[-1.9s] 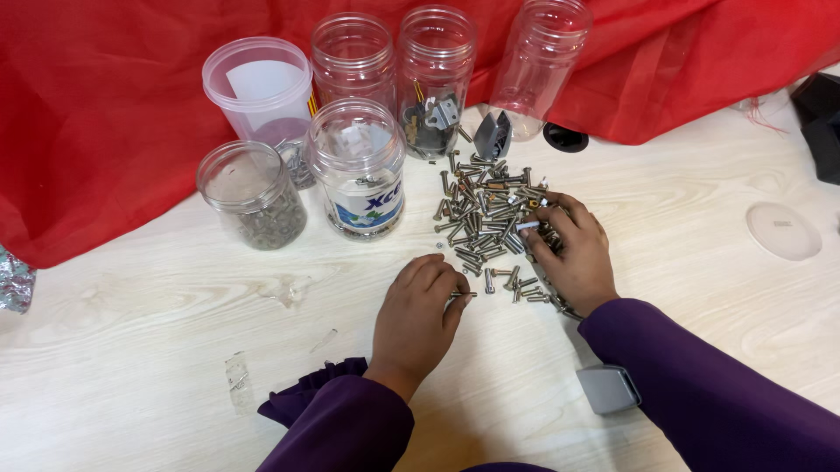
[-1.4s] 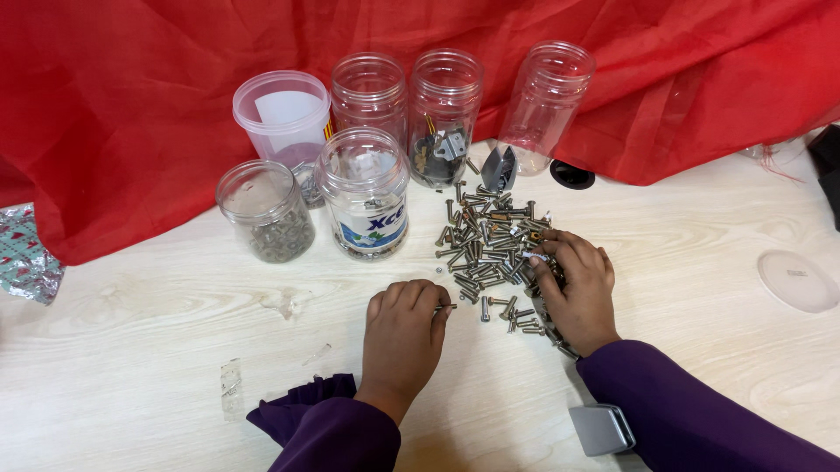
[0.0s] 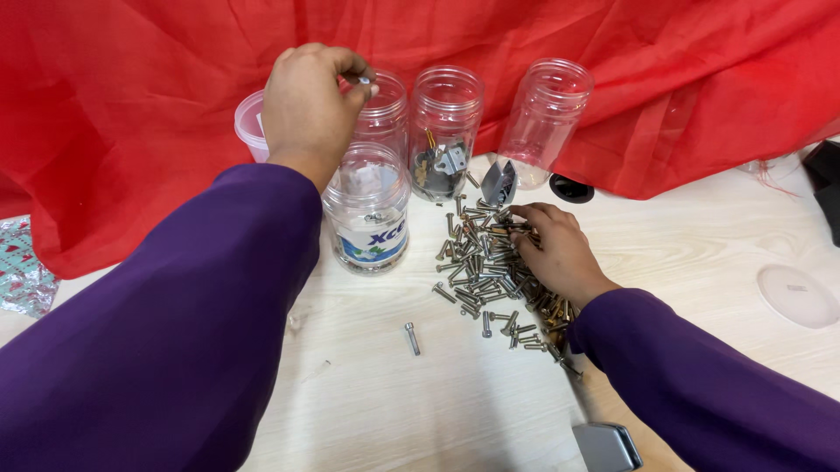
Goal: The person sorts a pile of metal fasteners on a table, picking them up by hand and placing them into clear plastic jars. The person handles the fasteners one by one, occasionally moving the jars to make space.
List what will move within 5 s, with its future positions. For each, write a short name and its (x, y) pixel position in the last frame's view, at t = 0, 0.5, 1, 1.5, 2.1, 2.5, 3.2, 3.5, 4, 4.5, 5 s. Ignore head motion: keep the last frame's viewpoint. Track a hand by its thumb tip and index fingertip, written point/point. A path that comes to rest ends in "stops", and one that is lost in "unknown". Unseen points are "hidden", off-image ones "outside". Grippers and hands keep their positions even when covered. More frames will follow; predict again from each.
small white cable clip with nail: hidden hidden hidden (523, 220) (478, 156) (394, 53) hidden hidden hidden hidden hidden
small white cable clip with nail: hidden hidden hidden hidden hidden hidden hidden hidden (545, 237) (562, 217) (514, 177)
left hand: (372, 86)/(364, 73) (362, 109)/(362, 88) (432, 173)/(430, 152) (431, 175)/(428, 156) (428, 174)/(425, 156) (409, 173)/(419, 166) (411, 176)/(421, 171) (413, 173)/(423, 168) (413, 174)/(415, 132) (416, 175)/(411, 137) (417, 179)/(413, 148)
right hand: (516, 237)/(514, 210) (547, 230)/(540, 215) (560, 236)/(548, 223) (532, 222)/(526, 213) (484, 165)/(475, 150) (394, 67)/(389, 44) (400, 82)/(379, 54) (444, 88)/(428, 63) (558, 235)/(542, 227) (567, 213)/(562, 210) (520, 157)/(511, 157)

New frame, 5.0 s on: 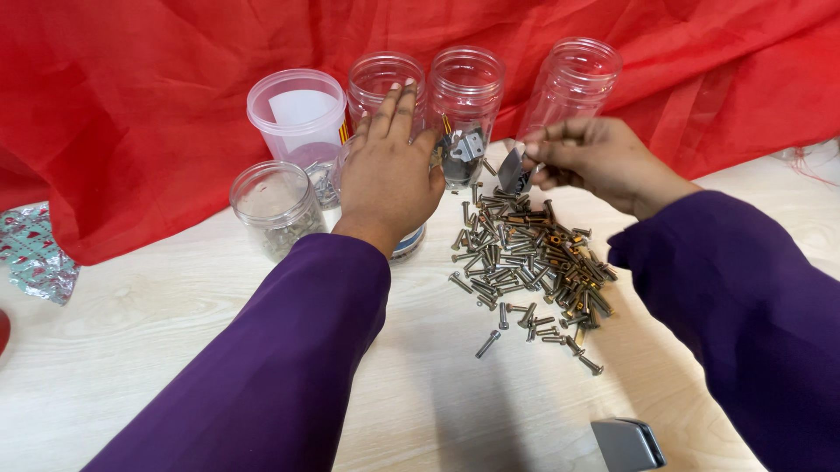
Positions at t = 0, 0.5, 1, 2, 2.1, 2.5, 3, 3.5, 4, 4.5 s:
small white cable clip with nail: (537, 168) (412, 64) hidden hidden hidden hidden hidden hidden hidden hidden
right hand: (544, 148)/(534, 147) (429, 76)/(412, 55) (449, 82)/(425, 49) (598, 238)/(590, 229) (597, 237)/(589, 227) (601, 210)/(597, 208) (574, 240)/(566, 231) (577, 240)/(569, 233) (580, 247)/(568, 237) (577, 250)/(566, 237)

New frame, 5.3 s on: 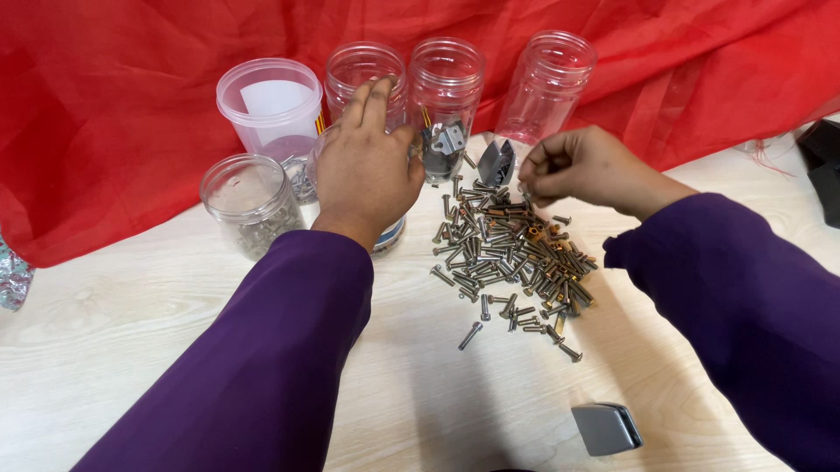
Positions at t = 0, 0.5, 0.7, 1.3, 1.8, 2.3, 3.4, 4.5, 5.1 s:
clear jar with blue and white label: (388, 236) (388, 236) (388, 236) (388, 236) (388, 236) (388, 236) (396, 223) stops
small white cable clip with nail: (524, 190) (404, 48) (390, 57) hidden hidden hidden hidden hidden hidden
left hand: (410, 161)/(407, 147) (417, 163)/(410, 150) (414, 161)/(409, 151) (414, 160)/(410, 152) (407, 169)/(411, 138) (431, 239)/(385, 153) (424, 261)/(345, 213) (423, 276)/(353, 214) (423, 273)/(349, 212)
right hand: (528, 186)/(522, 177) (411, 56)/(403, 37) (401, 65)/(393, 45) (414, 89)/(391, 68) (455, 259)/(437, 220) (452, 341)/(445, 321) (558, 233)/(542, 215) (513, 195)/(521, 181) (458, 196)/(446, 169)

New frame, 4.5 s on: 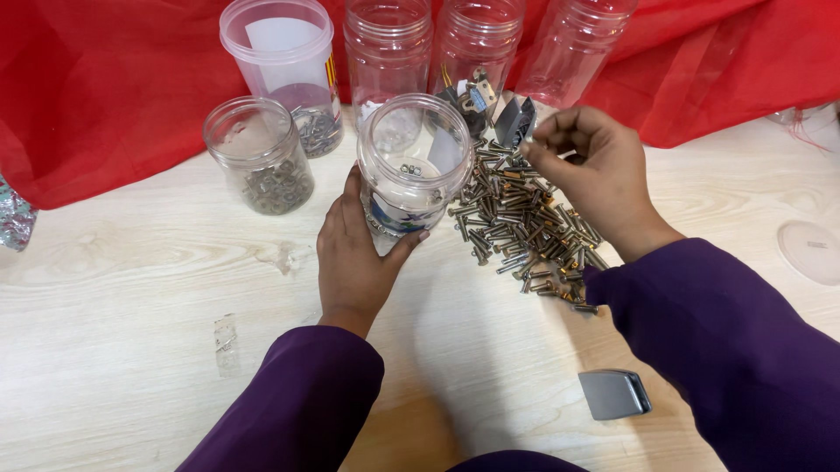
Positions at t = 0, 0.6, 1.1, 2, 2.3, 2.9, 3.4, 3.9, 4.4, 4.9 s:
clear jar with blue and white label: (411, 169) (407, 165) (407, 166) (407, 166) (404, 166) (404, 166) (404, 166) (386, 153) stops
small metal nut: hidden hidden (556, 220) (482, 129) hidden hidden hidden hidden hidden hidden
left hand: (427, 236)/(355, 166) (427, 233)/(351, 164) (427, 231)/(352, 164) (422, 234)/(350, 163) (423, 235)/(348, 164) (424, 232)/(350, 164) (424, 232)/(349, 166) (407, 218)/(326, 161) stops
right hand: (528, 151)/(537, 137) (470, 147)/(459, 116) (563, 231)/(561, 222) (492, 138)/(484, 121) (447, 141)/(419, 120) (505, 292)/(493, 207) (488, 270)/(476, 218) (528, 191)/(540, 157) (485, 226)/(492, 184) (478, 206)/(471, 184)

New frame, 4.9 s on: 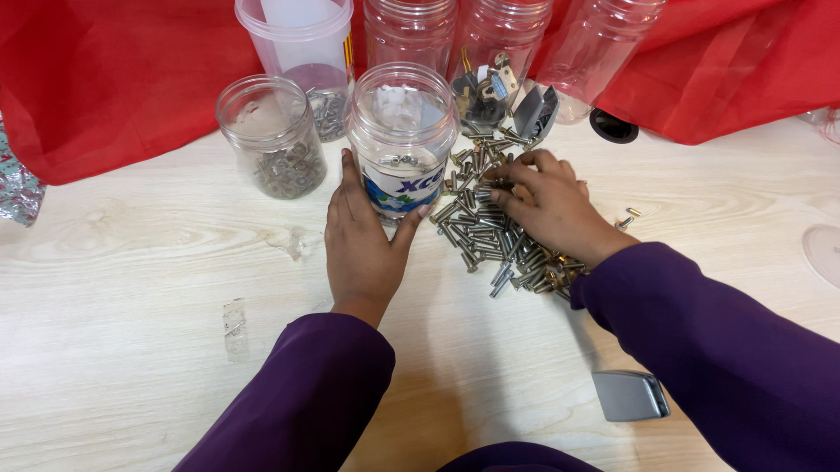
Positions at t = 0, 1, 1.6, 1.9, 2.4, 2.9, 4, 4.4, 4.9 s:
small metal nut: hidden hidden (505, 164) (476, 106) hidden hidden hidden hidden hidden
small metal nut: hidden hidden hidden hidden hidden hidden (483, 157) (481, 100) (414, 97)
right hand: (495, 201)/(489, 179) (508, 154)/(505, 153) (516, 167)/(506, 156) (484, 117)/(476, 97) (469, 120)/(449, 103) (499, 167)/(475, 139) (493, 165)/(481, 154) (481, 107)/(479, 105) (418, 107)/(418, 90)

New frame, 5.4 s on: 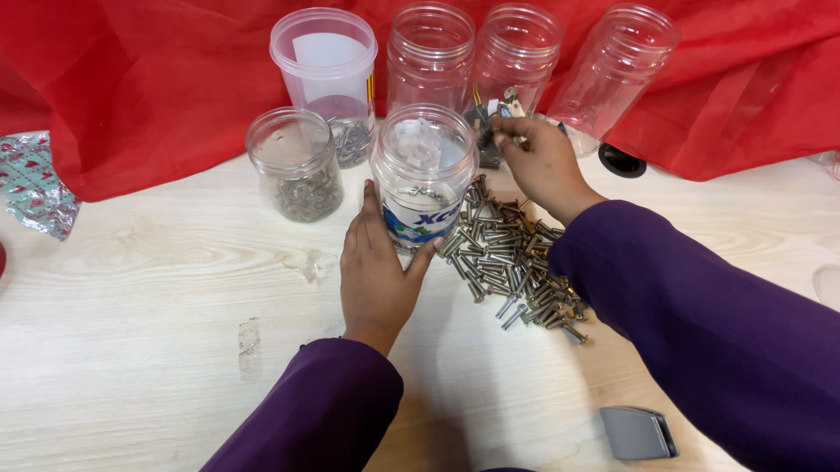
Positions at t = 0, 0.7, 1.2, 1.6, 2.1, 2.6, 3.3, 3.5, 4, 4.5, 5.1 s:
small metal nut: hidden hidden hidden hidden (501, 181) (439, 147) hidden hidden hidden hidden hidden
right hand: (497, 138)/(492, 121) (496, 188)/(475, 176) (505, 191)/(497, 181) (517, 192)/(503, 181) (504, 176)/(504, 169) (447, 154)/(438, 141) (565, 188)/(542, 168) (556, 187)/(543, 172) (545, 194)/(541, 185) (549, 209)/(548, 196) (559, 207)/(553, 196)

